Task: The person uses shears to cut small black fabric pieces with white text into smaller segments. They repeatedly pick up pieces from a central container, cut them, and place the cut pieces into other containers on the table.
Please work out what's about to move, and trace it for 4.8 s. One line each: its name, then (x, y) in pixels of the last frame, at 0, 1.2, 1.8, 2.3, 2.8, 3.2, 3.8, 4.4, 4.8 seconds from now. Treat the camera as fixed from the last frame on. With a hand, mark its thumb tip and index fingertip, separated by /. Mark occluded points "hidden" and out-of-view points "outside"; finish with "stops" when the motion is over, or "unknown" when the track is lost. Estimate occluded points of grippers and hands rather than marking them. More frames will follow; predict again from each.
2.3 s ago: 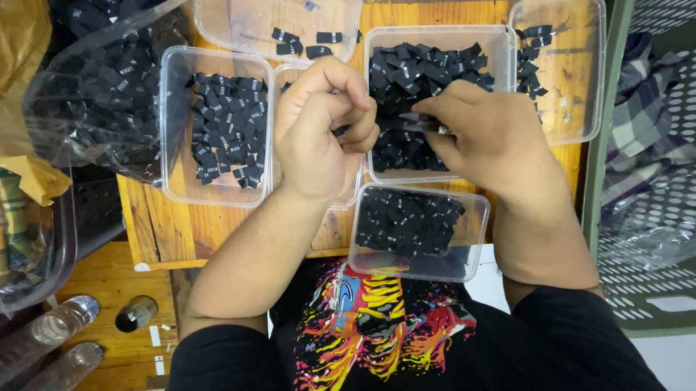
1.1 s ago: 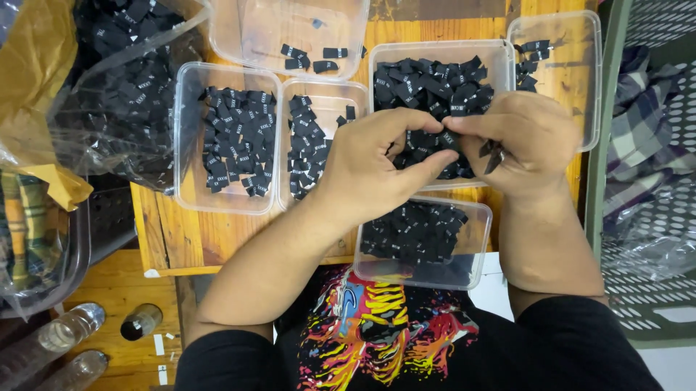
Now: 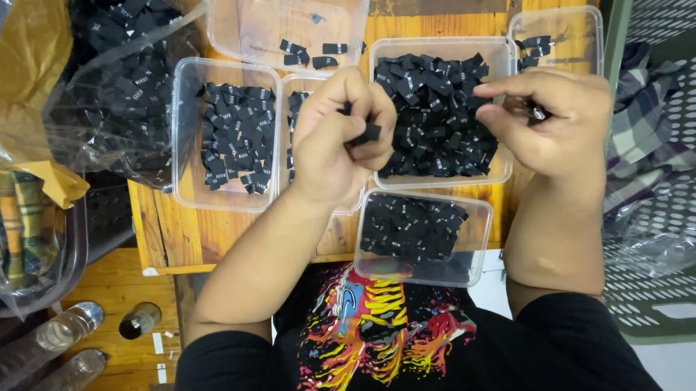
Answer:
small metal thread shears: (533, 110) (513, 104) (514, 118) (518, 112) (517, 111) (434, 129) (499, 118) (507, 143) (530, 83)
small bunch of black fabric labels: (363, 130) hidden hidden (414, 127) (379, 123) (363, 124) (353, 116) (395, 149) (332, 115)
left hand: (365, 124)/(354, 124) (389, 110)/(376, 128) (446, 141)/(445, 129) (431, 129)/(431, 132) (375, 127)/(371, 132) (373, 127)/(356, 129) (361, 127)/(363, 110) (443, 141)/(439, 142) (339, 106)/(337, 99)
right hand: (477, 99)/(483, 92) (464, 95)/(472, 92) (455, 127)/(452, 109) (468, 117)/(460, 95) (465, 97)/(464, 81) (437, 134)/(428, 108) (447, 105)/(456, 103) (441, 152)/(450, 139) (489, 59)/(496, 42)

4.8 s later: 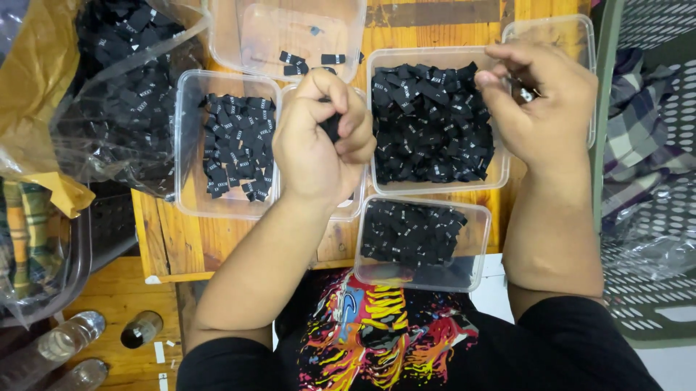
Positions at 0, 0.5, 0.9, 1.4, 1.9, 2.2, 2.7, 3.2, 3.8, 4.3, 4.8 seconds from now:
small metal thread shears: (523, 90) (434, 110) (403, 81) (413, 81) (465, 115) (480, 126) (502, 125) (530, 83) (499, 74) (452, 93) (532, 94)
small bunch of black fabric labels: (331, 124) (318, 119) (314, 122) (324, 130) (364, 129) (376, 136) (376, 137) (365, 150) (361, 130) (362, 133) (363, 127)
left hand: (338, 116)/(335, 109) (324, 98)/(324, 95) (318, 99)/(323, 97) (326, 100)/(331, 99) (411, 117)/(413, 122) (424, 126)/(428, 135) (425, 132)/(422, 130) (371, 129)/(366, 139) (389, 103)/(378, 105) (380, 90)/(385, 91) (405, 110)/(413, 105)
right hand: (483, 68)/(489, 52) (421, 115)/(413, 87) (392, 85)/(380, 62) (397, 90)/(392, 76) (425, 105)/(427, 101) (435, 111)/(439, 111) (456, 104)/(455, 101) (497, 61)/(501, 51) (498, 78)/(486, 54) (472, 105)/(445, 75) (478, 82)/(491, 71)

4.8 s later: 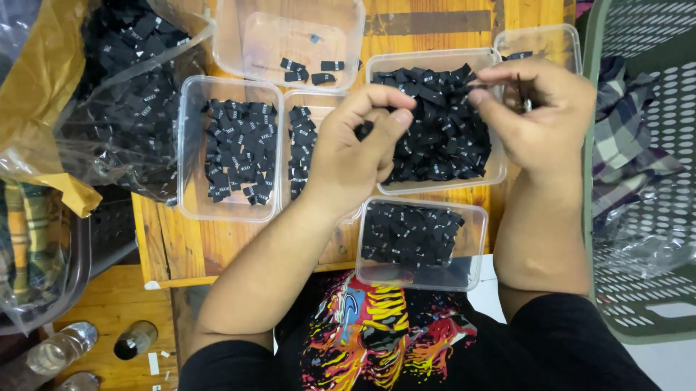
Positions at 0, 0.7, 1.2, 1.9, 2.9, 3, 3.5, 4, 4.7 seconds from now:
small metal thread shears: (523, 98) (491, 161) (486, 144) (490, 142) (533, 88) (523, 83) (452, 96) (481, 102) (515, 95)
small bunch of black fabric labels: (364, 129) (378, 140) (368, 140) (383, 153) (349, 136) (345, 130) (369, 155) (373, 156) hidden
left hand: (404, 113)/(412, 108) (424, 137)/(422, 135) (420, 131)/(418, 125) (433, 145)/(433, 143) (385, 122)/(367, 154) (382, 121)/(356, 142) (374, 129)/(383, 123) (383, 124)/(403, 110) (390, 123)/(405, 123)
right hand: (472, 87)/(484, 76) (436, 148)/(443, 138) (438, 130)/(445, 113) (440, 135)/(444, 133) (509, 58)/(508, 59) (503, 61)/(493, 57) (474, 104)/(445, 66) (459, 103)/(450, 86) (492, 93)/(475, 68)

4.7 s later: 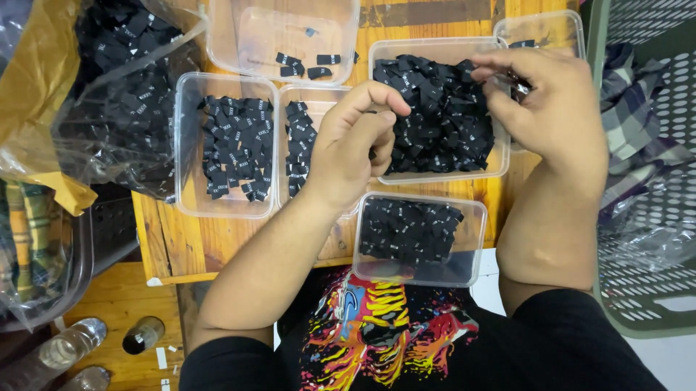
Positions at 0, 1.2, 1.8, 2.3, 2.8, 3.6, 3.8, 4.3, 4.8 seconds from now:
small metal thread shears: (515, 85) (494, 129) (519, 117) (517, 116) (494, 124) (446, 138) (448, 142) stops
small bunch of black fabric labels: hidden (382, 143) (380, 149) (372, 134) (374, 139) (372, 152) stops
left hand: (386, 116)/(401, 116) (422, 136)/(427, 131) (426, 141)/(432, 124) (418, 127)/(415, 128) (425, 136)/(424, 128) (412, 135)/(415, 141) (414, 139)/(414, 147) (418, 144)/(416, 150) (419, 143)/(417, 149)
right hand: (491, 83)/(473, 58) (443, 132)/(440, 110) (450, 128)/(461, 112) (451, 130)/(452, 110) (439, 138)/(445, 134) (458, 144)/(432, 128) (449, 150)/(427, 135) (443, 154)/(426, 135) (442, 151)/(428, 137)

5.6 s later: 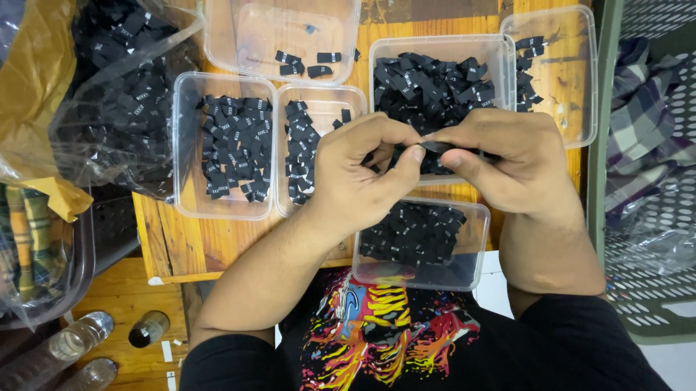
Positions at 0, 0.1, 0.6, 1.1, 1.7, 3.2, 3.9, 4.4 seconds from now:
small metal thread shears: (448, 148) (451, 144) (452, 148) (452, 147) (452, 148) (456, 149) (456, 152) (528, 85)
small bunch of black fabric labels: (370, 161) (370, 161) (374, 166) (374, 166) (374, 166) (379, 166) (379, 168) (345, 148)
left hand: (417, 146)/(418, 152) (418, 146)/(419, 155) (423, 151)/(423, 151) (421, 149)/(421, 149) (423, 151)/(423, 151) (427, 152)/(427, 152) (429, 154)/(431, 154) (345, 109)/(338, 132)
right hand: (442, 155)/(428, 142) (450, 149)/(431, 139) (446, 156)/(432, 135) (448, 157)/(430, 136) (446, 156)/(432, 138) (449, 156)/(435, 138) (452, 158)/(439, 142) (549, 83)/(528, 64)

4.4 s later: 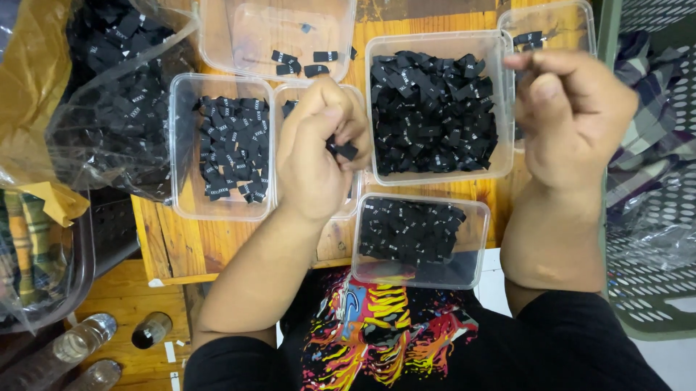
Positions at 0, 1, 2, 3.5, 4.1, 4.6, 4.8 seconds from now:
small metal thread shears: (525, 81) (528, 60) (520, 83) (514, 90) (468, 125) (469, 117) (467, 116)
left hand: (340, 109)/(334, 132) (197, 83)/(185, 140) (278, 114)/(265, 100) (395, 175)/(390, 156) (403, 175)/(410, 146) (400, 170)/(403, 146) (399, 168)/(403, 144)
right hand: (547, 79)/(525, 60) (504, 52)/(515, 40) (495, 75)/(504, 62) (472, 102)/(504, 102) (430, 128)/(434, 114) (431, 122)/(436, 104) (432, 114)/(432, 101)

